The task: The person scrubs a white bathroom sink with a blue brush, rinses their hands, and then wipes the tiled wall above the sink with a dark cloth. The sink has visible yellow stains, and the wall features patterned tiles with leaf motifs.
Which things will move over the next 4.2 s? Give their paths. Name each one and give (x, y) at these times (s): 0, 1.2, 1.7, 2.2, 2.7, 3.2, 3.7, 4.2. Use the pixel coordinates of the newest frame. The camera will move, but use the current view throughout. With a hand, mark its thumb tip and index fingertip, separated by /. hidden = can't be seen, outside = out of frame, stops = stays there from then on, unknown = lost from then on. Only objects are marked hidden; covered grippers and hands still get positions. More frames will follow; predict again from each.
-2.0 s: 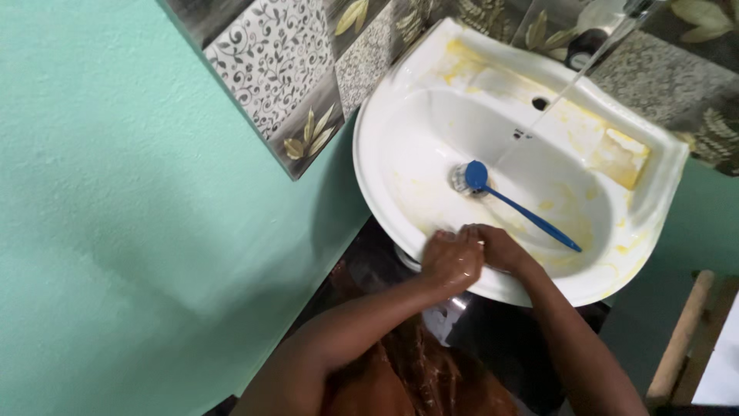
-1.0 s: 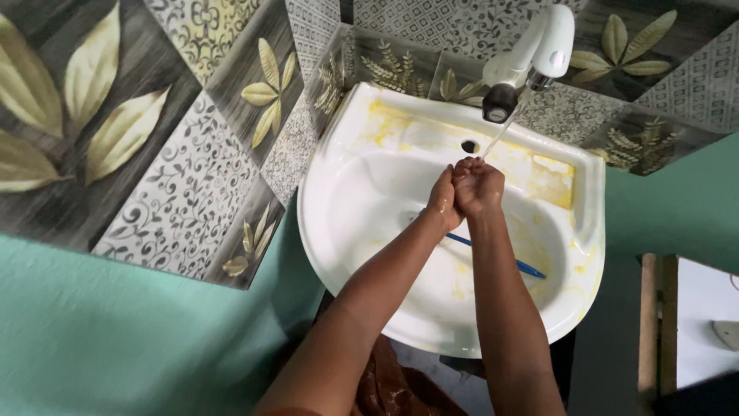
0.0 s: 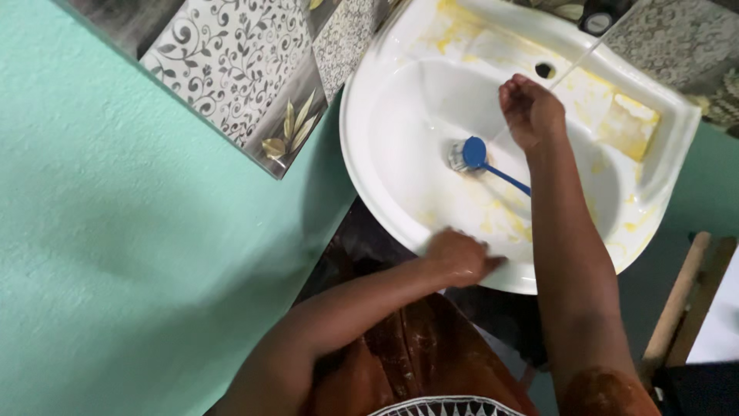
left hand: (504, 264)/(476, 262) (556, 229)/(558, 213) (415, 143)/(408, 127) (406, 189)/(402, 165) (462, 228)/(456, 210) (494, 300)/(492, 263) (583, 292)/(595, 255) (590, 296)/(586, 246)
right hand: (521, 79)/(514, 79) (547, 106)/(533, 105) (573, 64)/(577, 61) (461, 121)/(447, 122) (541, 98)/(544, 94) (520, 155)/(516, 168) (591, 277)/(612, 267) (608, 213)/(647, 218)

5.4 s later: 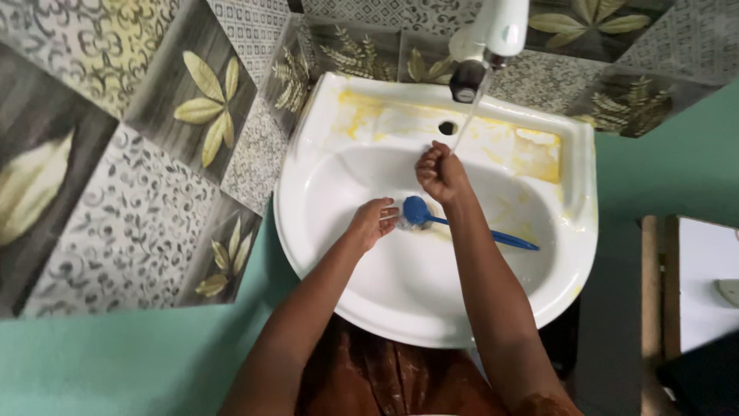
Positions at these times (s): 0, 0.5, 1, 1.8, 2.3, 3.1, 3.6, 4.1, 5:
left hand: (387, 199)/(393, 201) (402, 211)/(405, 216) (422, 160)/(426, 174) (520, 205)/(520, 187) (591, 150)/(575, 117) (536, 245)/(545, 246) (403, 177)/(412, 178) (421, 159)/(426, 164) (496, 195)/(491, 179)
right hand: (434, 142)/(442, 157) (445, 131)/(443, 139) (409, 171)/(424, 188) (592, 194)/(583, 182) (572, 144)/(580, 128) (536, 281)/(530, 255) (429, 152)/(428, 148) (423, 139)/(423, 156) (510, 161)/(499, 169)

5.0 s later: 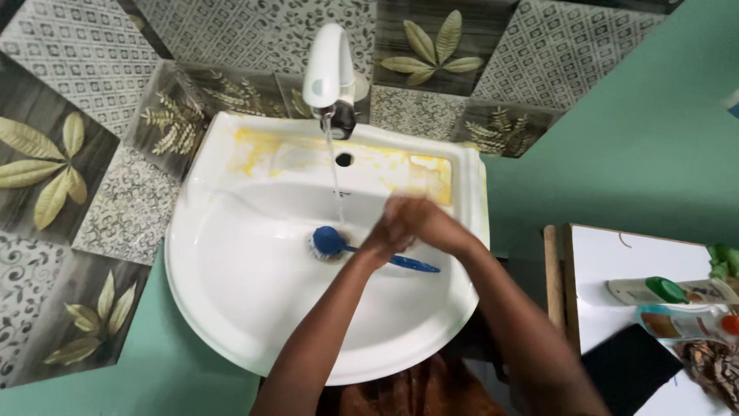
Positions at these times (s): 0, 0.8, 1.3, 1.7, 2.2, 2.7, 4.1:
left hand: (414, 225)/(409, 209) (447, 258)/(459, 231) (469, 217)/(475, 200) (367, 212)/(370, 205) (307, 204)/(312, 203) (336, 189)/(345, 198) (404, 381)/(412, 318)
right hand: (407, 197)/(400, 205) (492, 149)/(490, 145) (465, 214)/(487, 188) (369, 283)/(371, 257) (340, 169)/(335, 182) (316, 230)/(327, 230) (412, 319)/(424, 292)

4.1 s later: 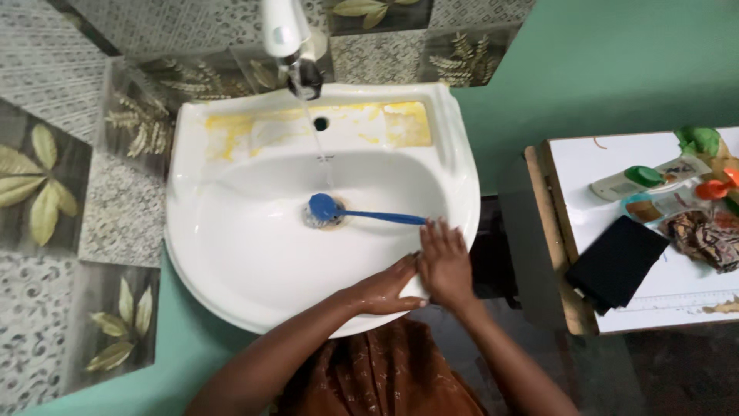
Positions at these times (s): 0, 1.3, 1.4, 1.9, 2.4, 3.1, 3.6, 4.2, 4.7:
left hand: (424, 305)/(421, 254) (199, 168)/(158, 140) (204, 140)/(160, 123) (206, 102)/(179, 88) (213, 189)/(170, 174) (225, 165)/(188, 141) (207, 100)/(178, 79) (210, 148)/(186, 135) (257, 182)/(222, 143)
right hand: (420, 253)/(426, 226) (285, 114)/(283, 112) (267, 113)/(265, 112) (199, 95)/(189, 93) (321, 122)/(322, 116) (258, 105)/(253, 101) (296, 90)/(293, 89) (312, 118)/(312, 117) (301, 103)/(292, 95)

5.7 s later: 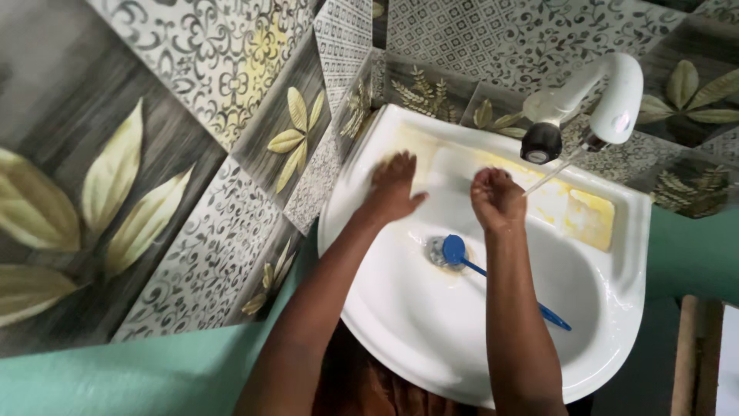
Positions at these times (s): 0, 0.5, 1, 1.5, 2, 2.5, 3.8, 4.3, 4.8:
left hand: (425, 195)/(412, 154) (418, 151)/(415, 147) (413, 144)/(409, 139) (397, 169)/(388, 174) (426, 180)/(400, 153) (544, 219)/(529, 179) (521, 233)/(535, 212) (551, 236)/(557, 233) (550, 236)/(549, 236)
right hand: (495, 169)/(500, 168) (448, 153)/(439, 144) (450, 144)/(441, 133) (448, 202)/(440, 197) (502, 217)/(507, 212) (527, 205)/(526, 191) (613, 185)/(602, 182) (583, 230)/(578, 216) (561, 238)/(567, 233)

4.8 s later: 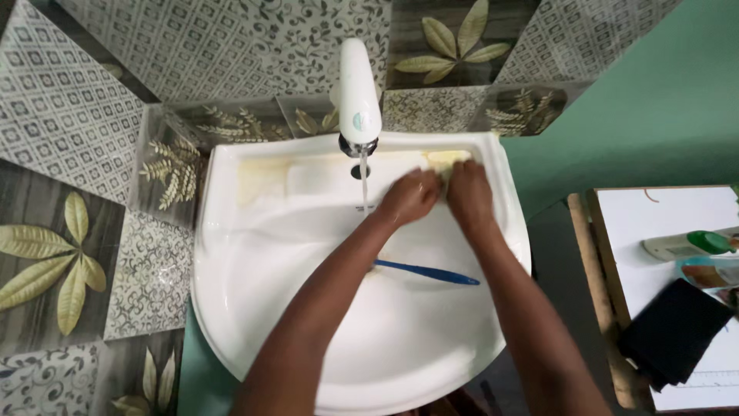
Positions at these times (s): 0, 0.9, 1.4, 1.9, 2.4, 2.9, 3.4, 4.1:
left hand: (436, 189)/(436, 189) (376, 259)/(375, 256) (350, 220)/(356, 221) (417, 214)/(429, 210) (444, 203)/(445, 193) (473, 191)/(469, 150) (465, 208)/(458, 169) (363, 229)/(369, 233)
right hand: (453, 181)/(456, 175) (408, 245)/(401, 247) (358, 205)/(364, 209) (462, 169)/(455, 167) (455, 207)/(445, 192) (477, 141)/(492, 152) (467, 173)/(470, 152) (364, 201)/(360, 201)

